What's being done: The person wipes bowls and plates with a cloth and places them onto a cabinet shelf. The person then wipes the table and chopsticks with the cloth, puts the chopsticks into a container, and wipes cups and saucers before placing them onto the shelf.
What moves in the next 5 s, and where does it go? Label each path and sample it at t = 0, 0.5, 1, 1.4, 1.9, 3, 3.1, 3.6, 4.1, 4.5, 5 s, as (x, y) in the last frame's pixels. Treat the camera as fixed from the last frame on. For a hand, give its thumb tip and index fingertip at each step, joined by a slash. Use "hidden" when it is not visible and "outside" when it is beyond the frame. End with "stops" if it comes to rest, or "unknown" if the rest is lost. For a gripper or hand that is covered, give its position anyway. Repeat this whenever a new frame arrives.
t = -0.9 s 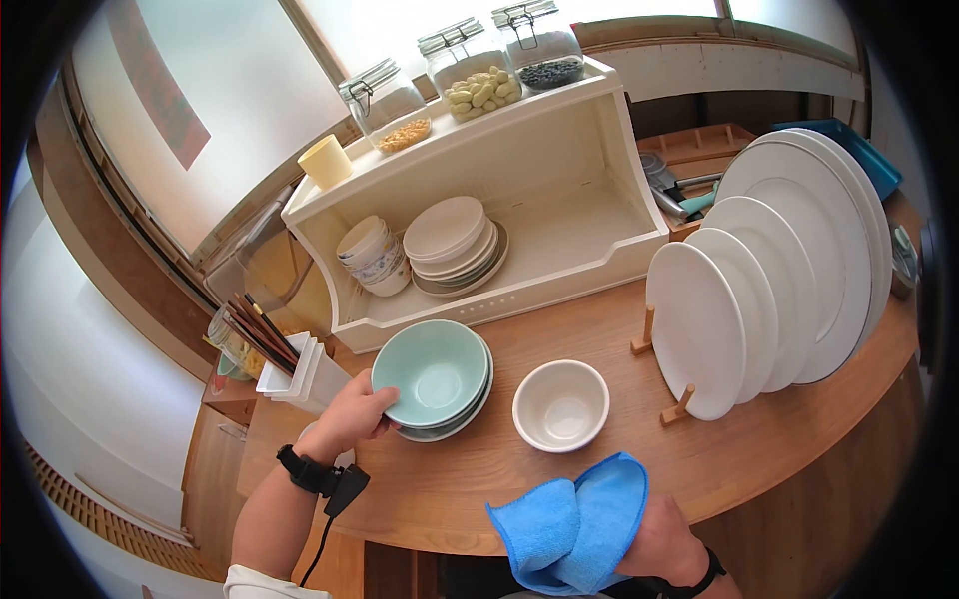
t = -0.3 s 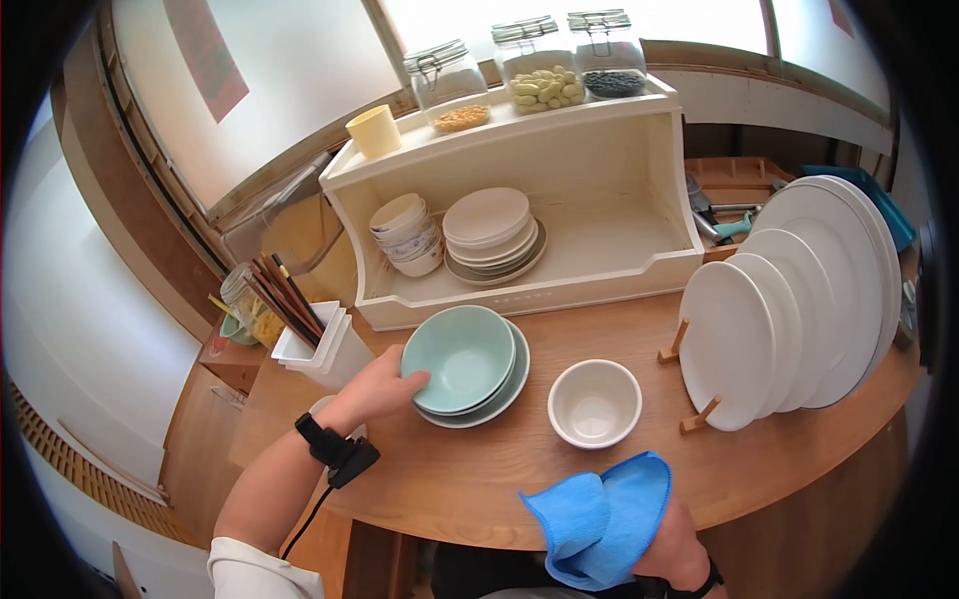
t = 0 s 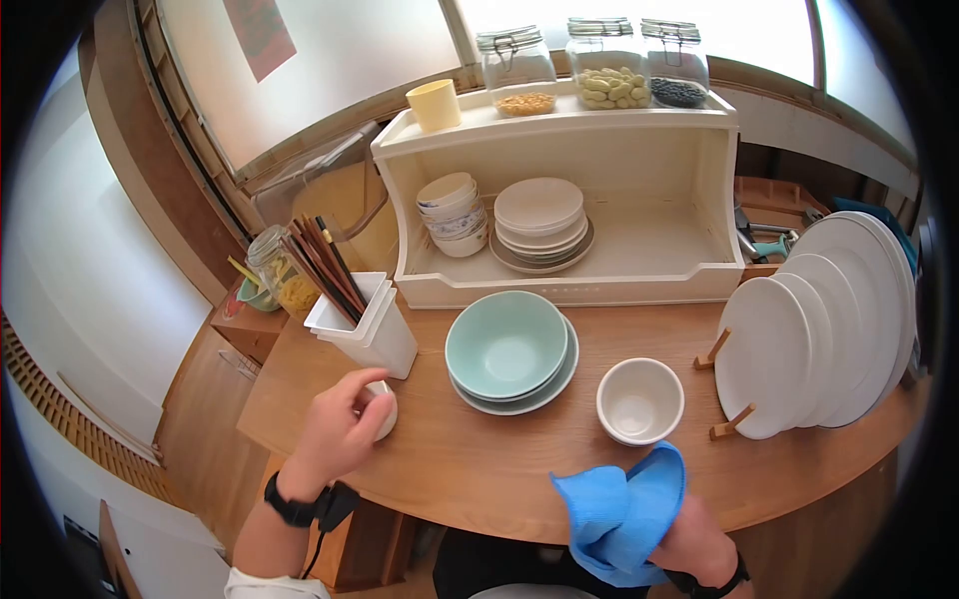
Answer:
blue cloth: (623, 514) (461, 472) (516, 489) stops
white cup with handle: (376, 409) (360, 404) (343, 412) (431, 335) (391, 308) (483, 314) (486, 319) (490, 320) (494, 326) (534, 335) (599, 263)
small cream bowl: (640, 401) (640, 401) (640, 401) (632, 398) (543, 320) (495, 365) (495, 365) (495, 365) (496, 370) (532, 381) (592, 312)
mint green bowl: (506, 344) (506, 344) (506, 344) (506, 344) (506, 344) (506, 344) (506, 344) (506, 344) (506, 360) (541, 366) (596, 305)
pale green plate: (518, 385) (518, 385) (518, 385) (518, 385) (518, 385) (518, 385) (518, 385) (518, 385) (514, 390) (549, 394) (603, 335)
left hand: (392, 404)/(385, 375) (335, 432)/(338, 428) (314, 444)/(324, 446) (383, 371)/(393, 365) (337, 358)/(354, 352) (443, 337)/(448, 339) (446, 337)/(450, 340) (453, 340)/(450, 334) (444, 351)/(442, 327) (454, 385)/(452, 353) (473, 377)/(475, 346)
right hand: (616, 537)/(622, 505) (486, 465)/(486, 450) (586, 449)/(595, 402) (603, 439)/(635, 353) (527, 357)/(555, 266) (574, 347)/(593, 310) (574, 355)/(593, 320) (558, 377)/(565, 366) (550, 374)/(537, 375) (594, 382)/(573, 385) (652, 337)/(627, 338)

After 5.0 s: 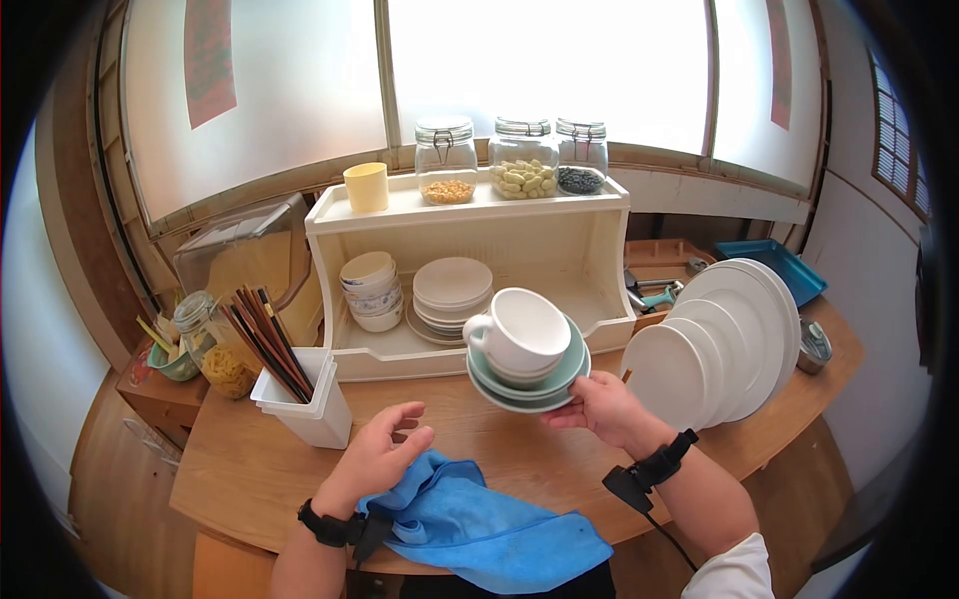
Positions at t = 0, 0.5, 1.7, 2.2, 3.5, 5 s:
blue cloth: (479, 527) (479, 527) (479, 527) (479, 527) (554, 522) (686, 473)
white cup with handle: (524, 331) (549, 266) (549, 261) (552, 261) (565, 264) (565, 264)
small cream bowl: (523, 370) (542, 294) (547, 283) (552, 284) (563, 286) (563, 286)
mint green bowl: (527, 364) (546, 293) (545, 283) (549, 284) (565, 288) (565, 288)
pale green plate: (529, 388) (546, 312) (546, 296) (549, 298) (564, 303) (564, 303)
left hand: (429, 435)/(420, 410) (421, 439)/(423, 422) (432, 460)/(430, 442) (434, 463)/(432, 445) (562, 561)/(552, 519) (629, 460)/(617, 440)
right hand: (571, 383)/(549, 387) (571, 321)/(557, 323) (553, 305)/(549, 287) (555, 306)/(554, 290) (598, 508)/(600, 500) (723, 477)/(722, 459)

